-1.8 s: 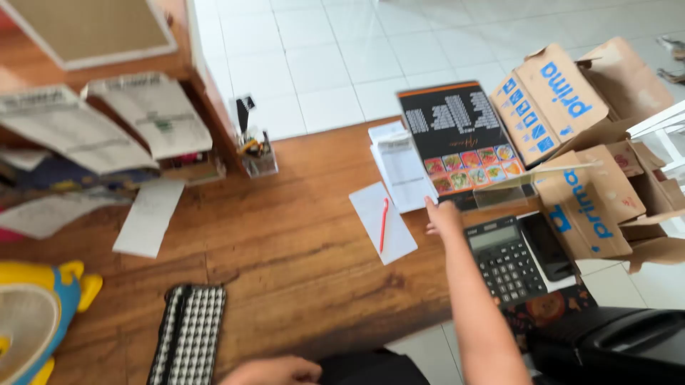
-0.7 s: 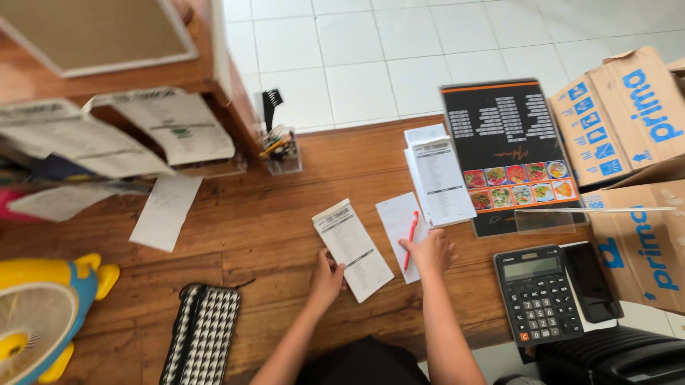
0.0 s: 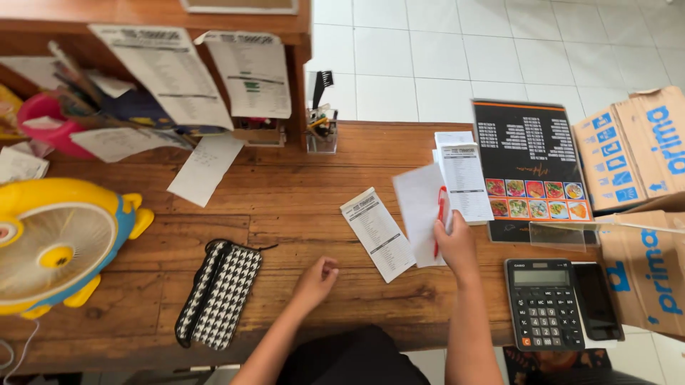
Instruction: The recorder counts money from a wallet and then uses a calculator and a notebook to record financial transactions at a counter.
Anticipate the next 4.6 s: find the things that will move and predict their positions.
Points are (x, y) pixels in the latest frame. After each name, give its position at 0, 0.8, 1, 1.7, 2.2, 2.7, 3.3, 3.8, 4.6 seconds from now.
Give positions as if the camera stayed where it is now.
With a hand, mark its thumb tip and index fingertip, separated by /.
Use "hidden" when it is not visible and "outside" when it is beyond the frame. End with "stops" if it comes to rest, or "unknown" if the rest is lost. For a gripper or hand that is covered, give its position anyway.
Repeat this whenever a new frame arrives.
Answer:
white paper slip: (423, 214) (374, 239) stops
red pen: (440, 217) (375, 242) stops
houndstooth zip wallet: (219, 294) (233, 294) (255, 285) (260, 279) (258, 280) (253, 283) (256, 278) (246, 284) (222, 268)
bunch of banknotes: hidden hidden hidden (267, 280) (260, 279) (260, 274) (261, 269) (300, 239) (313, 236)
left hand: (337, 270)/(334, 262) (220, 287)/(215, 271) (249, 285)/(247, 262) (249, 284)/(234, 263) (245, 284)/(231, 264) (237, 283)/(228, 267) (243, 283)/(231, 264) (234, 287)/(225, 269) (228, 252)/(197, 234)
right hand: (436, 221)/(443, 217) (320, 262)/(323, 248) (268, 298)/(265, 285) (282, 278)/(267, 253) (272, 279)/(269, 269) (269, 276)/(272, 273) (258, 285)/(269, 259) (305, 243)/(296, 235) (313, 237)/(314, 224)

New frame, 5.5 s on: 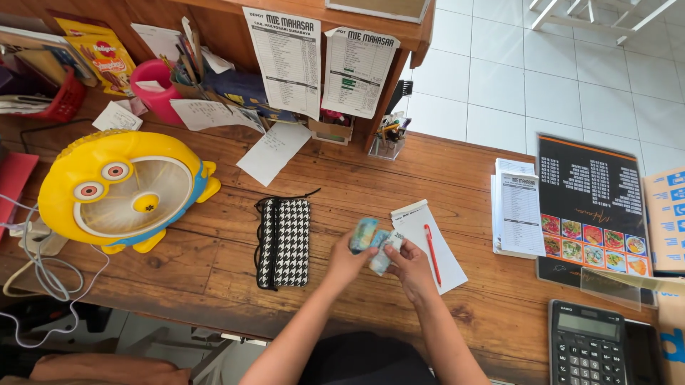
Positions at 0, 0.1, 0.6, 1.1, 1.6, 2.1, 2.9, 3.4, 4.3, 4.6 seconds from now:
bunch of banknotes: (371, 242) (363, 245) (350, 240) (346, 254) (361, 259) (366, 259) (374, 266) (380, 253) (390, 231) (362, 251)
left hand: (377, 251)/(367, 236) (373, 249)/(367, 238) (357, 248)/(346, 235) (357, 248)/(352, 239) (354, 247)/(354, 229) (358, 249)/(372, 248) (388, 278)/(388, 258) unknown
right hand: (388, 247)/(388, 239) (391, 247)/(394, 231) (382, 250)/(389, 232) (379, 249)/(377, 247) (375, 264)/(374, 258) (372, 253)/(379, 247) (385, 253)/(397, 247) (393, 240)/(398, 241) (401, 249)/(399, 247) (377, 263)/(380, 259)

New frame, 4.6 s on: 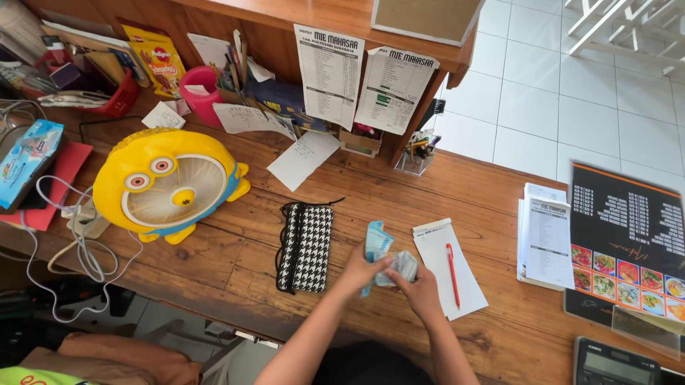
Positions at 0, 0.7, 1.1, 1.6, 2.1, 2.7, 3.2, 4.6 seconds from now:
bunch of banknotes: (380, 257) (361, 261) (378, 278) (361, 278) (374, 277) (391, 290) (435, 299) (537, 375)
folded grey banknote: (417, 287) (417, 287) (416, 281) (415, 275) (428, 277) (431, 291) hidden hidden
left hand: (391, 258)/(383, 243) (378, 257)/(372, 252) (382, 267)/(384, 265) (362, 267)/(370, 267) (373, 279)/(389, 267) (401, 292)/(407, 283) (429, 283)/(439, 291) (531, 384)/(529, 357)
right hand: (394, 269)/(397, 267) (429, 253)/(424, 248) (399, 280)/(402, 272) (412, 282)/(418, 280) (435, 276)/(435, 270) (447, 276)/(448, 275) (449, 297)/(460, 296) outside

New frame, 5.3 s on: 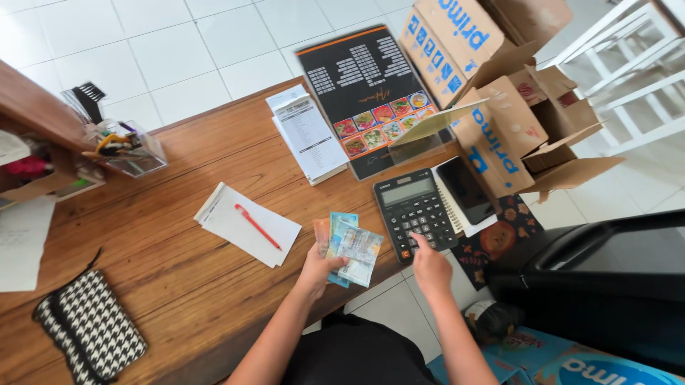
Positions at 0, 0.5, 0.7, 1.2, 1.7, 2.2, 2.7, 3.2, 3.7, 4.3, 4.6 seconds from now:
bunch of banknotes: (349, 250) (347, 250) (346, 248) (369, 244) (371, 247) (372, 250) (363, 253) (358, 250) (353, 250) (325, 261) (221, 310)
left hand: (347, 260)/(341, 241) (347, 257)/(341, 241) (348, 257)/(342, 240) (368, 256)/(362, 236) (357, 237)/(363, 235) (375, 260)/(368, 240) (362, 261)/(358, 245) (360, 260)/(354, 243) (354, 258)/(350, 244) (313, 258)/(317, 248) (205, 289)/(222, 290)
right hand: (421, 251)/(414, 234) (422, 249)/(418, 228) (443, 245)/(444, 226) (386, 255)/(388, 245) (391, 242)/(385, 239) (387, 246)/(383, 245) (431, 259)/(424, 238) (429, 252)/(423, 238) (460, 247)/(463, 231) (329, 270)/(326, 266) (242, 316)/(240, 303)

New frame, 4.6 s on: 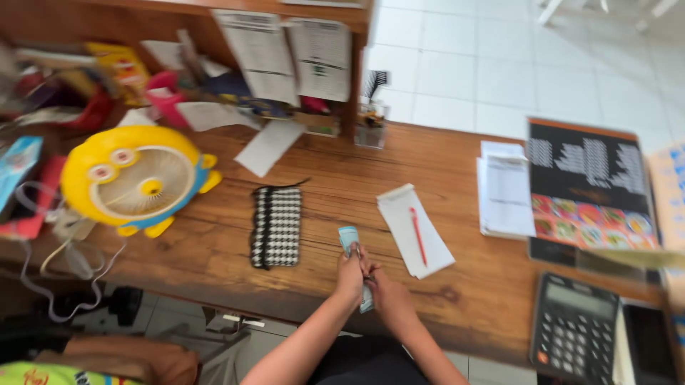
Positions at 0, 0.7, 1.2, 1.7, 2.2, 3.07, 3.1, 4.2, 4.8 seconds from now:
houndstooth zip wallet: (277, 226) (263, 221) (265, 221) (265, 211) (276, 222) stops
bunch of banknotes: (355, 265) (335, 205) (302, 198) (304, 199) hidden hidden hidden hidden hidden
red ring notebook: hidden (19, 203) (19, 203) (19, 203) (19, 203) (29, 228) (30, 227) outside outside
left hand: (354, 242)/(364, 252) (280, 238)/(271, 229) (274, 237)/(248, 219) (278, 240)/(252, 213) outside outside outside outside outside
right hand: (368, 281)/(371, 270) (332, 201)/(339, 191) (301, 193)/(305, 177) (302, 193)/(303, 171) (79, 260)/(58, 260) (26, 222)/(37, 207) (29, 221)/(38, 207) (22, 211)/(29, 200) outside

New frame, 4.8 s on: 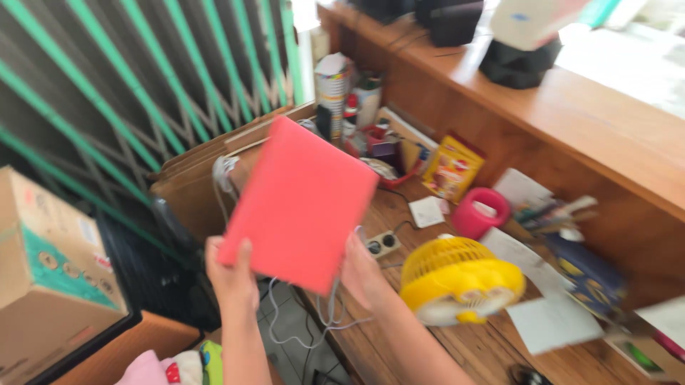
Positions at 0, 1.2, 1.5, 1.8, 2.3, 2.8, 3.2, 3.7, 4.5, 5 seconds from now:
red ring notebook: (300, 205) outside outside outside outside outside outside outside outside outside
left hand: (250, 242)/(239, 245) outside outside outside outside outside outside outside outside outside
right hand: (345, 245)/(337, 229) outside outside outside outside outside outside outside outside outside

